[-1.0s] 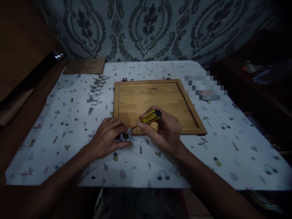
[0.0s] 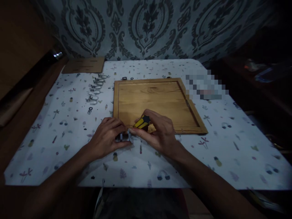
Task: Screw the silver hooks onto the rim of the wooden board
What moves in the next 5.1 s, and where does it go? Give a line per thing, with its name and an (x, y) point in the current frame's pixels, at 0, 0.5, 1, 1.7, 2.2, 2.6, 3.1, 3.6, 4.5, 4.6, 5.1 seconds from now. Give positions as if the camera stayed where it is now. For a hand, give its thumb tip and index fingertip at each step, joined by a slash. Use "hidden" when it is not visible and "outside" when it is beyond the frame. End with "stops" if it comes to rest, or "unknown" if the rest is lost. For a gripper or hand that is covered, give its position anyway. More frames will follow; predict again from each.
yellow and black screwdriver: (141, 123) (152, 120) (146, 119) (142, 121) (140, 122) (133, 119) (133, 120) (141, 118) (140, 120) (139, 122) (138, 126)
right hand: (131, 127)/(142, 129) (136, 121)/(147, 127) (137, 120)/(143, 124) (133, 125)/(139, 125) (129, 121)/(143, 127) (128, 125)/(134, 124) (126, 125)/(134, 128) (133, 122)/(137, 126) (132, 126)/(135, 127) (132, 127)/(134, 128) (133, 133)/(130, 128)

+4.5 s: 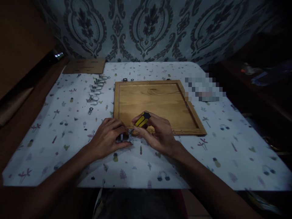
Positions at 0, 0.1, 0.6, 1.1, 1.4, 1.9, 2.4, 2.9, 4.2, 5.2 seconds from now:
yellow and black screwdriver: (141, 121) (140, 122) (139, 127) (140, 126) (139, 126) (138, 125) (149, 117) (142, 120) stops
right hand: (133, 127)/(136, 128) (133, 128)/(135, 128) (134, 134)/(131, 129) (134, 133)/(133, 131) (134, 132)/(134, 132) (130, 130)/(135, 130) (138, 122)/(140, 124) (134, 127)/(138, 128) (138, 127)/(141, 130) (137, 128)/(139, 129)

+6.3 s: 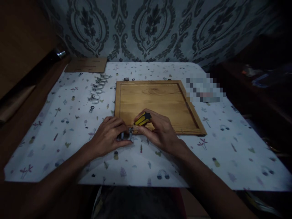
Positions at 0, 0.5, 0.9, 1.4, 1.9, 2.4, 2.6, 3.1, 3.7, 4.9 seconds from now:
yellow and black screwdriver: (142, 120) (143, 120) (149, 117) (147, 119) (147, 119) (145, 123) (145, 123) (148, 119) (144, 121) (144, 122)
right hand: (133, 126)/(138, 126) (134, 126)/(139, 125) (140, 122)/(142, 123) (138, 124)/(140, 123) (137, 125)/(140, 124) (136, 130)/(140, 129) (138, 129)/(140, 127) (138, 124)/(140, 124) (135, 127)/(140, 126) (137, 128)/(139, 125)

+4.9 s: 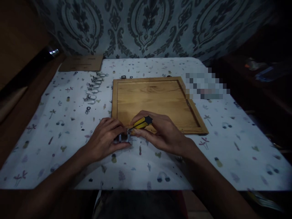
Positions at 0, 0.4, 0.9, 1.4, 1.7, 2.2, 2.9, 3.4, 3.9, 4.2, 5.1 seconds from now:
yellow and black screwdriver: (141, 123) (146, 120) (143, 122) (141, 127) (142, 123) (141, 126) (161, 113) (154, 118) (152, 118) (155, 117) (156, 117)
left hand: (130, 143)/(126, 133) (131, 143)/(126, 133) (131, 143)/(126, 133) (131, 143)/(127, 133) (130, 144)/(127, 132) (131, 144)/(127, 133) (130, 143)/(127, 133) (130, 143)/(128, 127) (109, 118)/(113, 116) (111, 120)/(116, 119) (132, 147)/(129, 127)
right hand: (134, 131)/(136, 127) (136, 129)/(138, 127) (134, 130)/(136, 127) (133, 134)/(134, 130) (133, 133)/(136, 129) (135, 134)/(137, 133) (150, 117)/(149, 117) (142, 125)/(143, 125) (143, 124)/(142, 124) (145, 123)/(144, 121) (148, 123)/(146, 124)

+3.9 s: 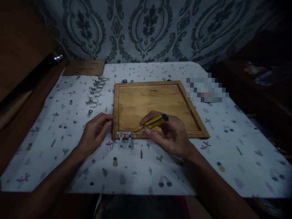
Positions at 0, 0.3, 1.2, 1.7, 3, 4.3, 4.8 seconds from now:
yellow and black screwdriver: (153, 123) (156, 121) (157, 122) (157, 122) (148, 127) (183, 112) (180, 111)
left hand: (111, 122)/(115, 119) (113, 124)/(117, 122) (133, 150)/(130, 131) (131, 148)/(130, 133) (133, 148)/(131, 134) (132, 149)/(130, 132) (118, 130)/(121, 125)
right hand: (144, 128)/(144, 129) (146, 127)/(145, 126) (149, 127)/(148, 128) (148, 127)/(144, 126) (138, 131)/(135, 132) (172, 111)/(166, 114) (173, 108)/(165, 113)

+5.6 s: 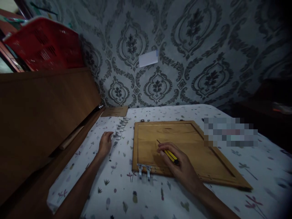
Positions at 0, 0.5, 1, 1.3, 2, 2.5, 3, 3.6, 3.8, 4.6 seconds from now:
yellow and black screwdriver: (169, 154) (169, 155) (168, 156) (168, 156) (168, 156) (167, 156) (167, 155) (169, 156) (172, 164) (177, 202)
left hand: (114, 134)/(113, 132) (114, 136)/(113, 134) (113, 136)/(112, 136) (114, 138)/(112, 137) (113, 143)/(115, 139) (114, 141)/(115, 140) (113, 137)/(113, 137) (134, 148)/(132, 146) (144, 155)/(141, 152) (167, 164)/(152, 171)
right hand: (161, 151)/(159, 153) (161, 151)/(159, 154) (159, 153)/(158, 155) (160, 152)/(158, 155) (159, 153)/(158, 156) (159, 154)/(157, 156) (159, 152)/(157, 153) (160, 153)/(159, 150) (164, 158)/(159, 150) (166, 186)/(167, 188)

